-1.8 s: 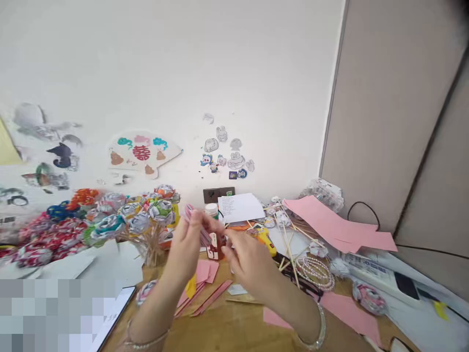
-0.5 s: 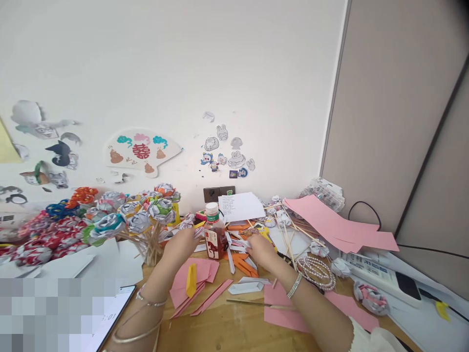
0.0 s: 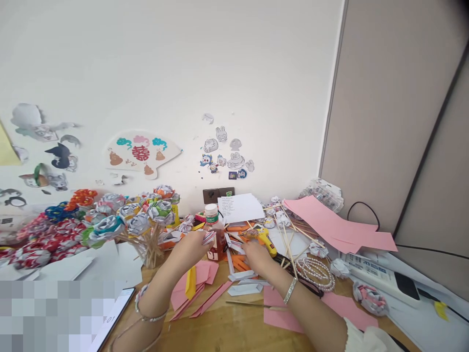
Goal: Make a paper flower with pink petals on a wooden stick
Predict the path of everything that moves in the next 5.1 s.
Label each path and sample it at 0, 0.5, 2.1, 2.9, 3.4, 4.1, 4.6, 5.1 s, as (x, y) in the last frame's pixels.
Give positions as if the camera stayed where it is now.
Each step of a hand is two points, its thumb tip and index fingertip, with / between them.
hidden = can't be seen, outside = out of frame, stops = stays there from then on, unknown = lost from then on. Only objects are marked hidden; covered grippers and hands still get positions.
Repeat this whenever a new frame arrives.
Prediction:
stack of folded pink and white paper petals: (210, 238) (211, 239) (203, 223) (197, 223) (196, 226) (214, 233) (176, 215) (186, 218)
folded white paper petal: (245, 290) (245, 290) (245, 290) (245, 290) (245, 290) (245, 290) (235, 295) (234, 322)
left hand: (212, 241)/(210, 248) (212, 243)/(211, 250) (215, 218)/(212, 229) (210, 220)/(210, 228) (213, 226)/(211, 236) (231, 234)/(227, 247) (191, 211)/(192, 219) (198, 215)/(199, 225)
right hand: (246, 256)/(243, 252) (247, 267)/(242, 254) unknown

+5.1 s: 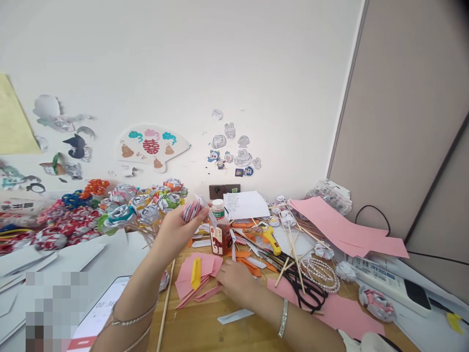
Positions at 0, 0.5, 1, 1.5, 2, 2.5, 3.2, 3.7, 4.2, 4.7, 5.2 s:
stack of folded pink and white paper petals: (195, 210) (195, 210) (198, 211) (216, 220) (226, 226) (226, 228) (229, 230) (206, 213) (197, 208) (212, 215) (220, 220)
folded pink paper petal: (210, 291) (213, 279) (237, 225) (243, 221) (240, 223) (243, 226) (245, 225) hidden hidden hidden hidden
folded pink paper petal: (208, 296) (208, 296) (208, 296) (208, 296) (208, 296) (208, 296) (208, 296) (208, 296) (227, 255) (245, 215) (257, 222)
left hand: (207, 209)/(208, 219) (208, 209)/(206, 221) (211, 209)/(208, 222) (228, 219)/(221, 233) (239, 225)/(232, 240) (239, 224)/(232, 240) (242, 228)/(239, 242) (217, 210)/(213, 226) (207, 206)/(209, 221) (221, 212)/(214, 229) (237, 217)/(224, 234)
right hand: (220, 283)/(217, 284) (221, 285)/(219, 279) (243, 230)/(240, 240) (246, 229)/(239, 226) (247, 237)/(241, 234) (245, 231)/(238, 230) (245, 231)/(241, 235) (222, 262)/(220, 262) unknown

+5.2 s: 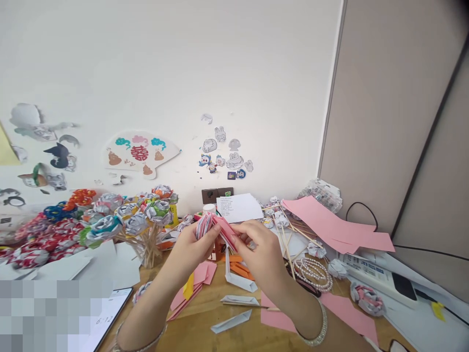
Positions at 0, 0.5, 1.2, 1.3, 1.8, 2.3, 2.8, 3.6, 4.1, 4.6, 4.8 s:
stack of folded pink and white paper petals: (207, 227) (210, 227) (212, 229) (212, 228) (190, 220) (185, 219) (188, 219) (220, 238) stops
folded white paper petal: (228, 262) (228, 262) (228, 262) (228, 262) (228, 262) (226, 257) (229, 244) (235, 240) (233, 236) (237, 237) (242, 244)
folded white paper petal: (242, 283) (242, 283) (242, 283) (242, 283) (242, 283) (237, 292) stops
left hand: (225, 223)/(212, 241) (226, 223)/(214, 240) (226, 224)/(217, 240) (225, 223)/(215, 240) (203, 213)/(190, 237) (198, 213)/(198, 224) (201, 214)/(200, 229) (233, 237)/(228, 252) (231, 235)/(222, 252) (228, 237)/(217, 254) (228, 237)/(214, 253)
right hand: (234, 234)/(226, 232) (233, 234)/(228, 230) (234, 237)/(221, 233) (232, 236)/(222, 233) (242, 247)/(238, 251) (229, 271)/(228, 274) (226, 238)/(218, 230) (239, 235)/(239, 246) (238, 239)/(238, 251) (240, 235)/(241, 246) (241, 236)/(242, 248)

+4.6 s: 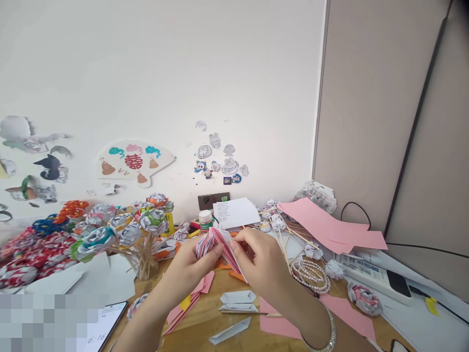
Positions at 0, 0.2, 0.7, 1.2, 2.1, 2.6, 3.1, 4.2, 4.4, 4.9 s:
stack of folded pink and white paper petals: (213, 244) (213, 244) (210, 246) (209, 247) (211, 248) (198, 237) (199, 238) (216, 253) (214, 252) (225, 263)
left hand: (223, 244)/(212, 261) (223, 243)/(210, 261) (222, 247)/(215, 263) (224, 250)/(212, 267) (226, 238)/(211, 259) (212, 226)/(198, 249) (210, 224)/(198, 252) (229, 239)/(216, 258) (227, 237)/(217, 255) (243, 259)/(231, 274)
right hand: (234, 241)/(236, 252) (236, 243)/(237, 254) (235, 245)/(237, 259) (235, 242)/(235, 254) (226, 252)/(210, 235) (217, 264)/(206, 234) (209, 277)/(205, 233) (222, 317)/(213, 224) (219, 326)/(213, 224) (228, 250)/(219, 247)

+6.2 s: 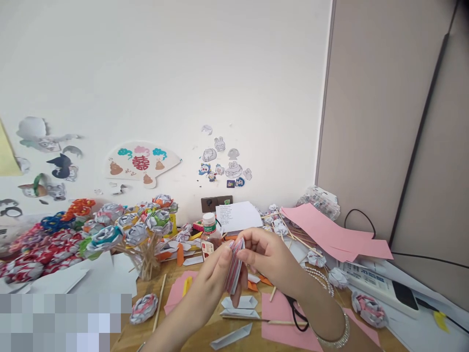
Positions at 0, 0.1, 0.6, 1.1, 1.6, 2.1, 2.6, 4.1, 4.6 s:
stack of folded pink and white paper petals: (235, 260) (235, 260) (233, 253) (241, 251) (244, 243) (241, 247) (241, 242) (216, 225) (217, 226)
left hand: (235, 245)/(242, 274) (236, 246)/(241, 276) (229, 249)/(241, 265) (244, 243)/(247, 261) (249, 243)/(248, 261) (243, 244)/(248, 258) (244, 248)/(244, 236) (210, 233)/(213, 233) (217, 228)/(219, 240)
right hand: (235, 252)/(236, 253) (234, 254)/(236, 253) (229, 255)/(224, 256) (245, 230)/(244, 236) (243, 233)/(241, 236) (243, 230)/(242, 237) (246, 225)/(245, 233) unknown

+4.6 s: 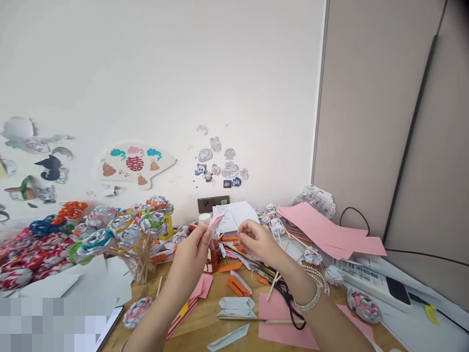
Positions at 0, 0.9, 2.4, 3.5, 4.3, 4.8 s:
stack of folded pink and white paper petals: (212, 227) (223, 239) (231, 250) (245, 261) (227, 241) (228, 242)
thin tying wire: (237, 236) (230, 242) (234, 244) (239, 254) (226, 246) (229, 248)
left hand: (211, 229)/(214, 242) (226, 235)/(231, 235) (235, 255)/(240, 264) (240, 263)/(235, 278) (226, 242)/(227, 252) (227, 239)/(225, 252)
right hand: (239, 236)/(240, 237) (232, 238)/(231, 253) (241, 249)/(232, 248) (243, 262)/(242, 256) (232, 248)/(230, 249) (234, 249)/(244, 250)

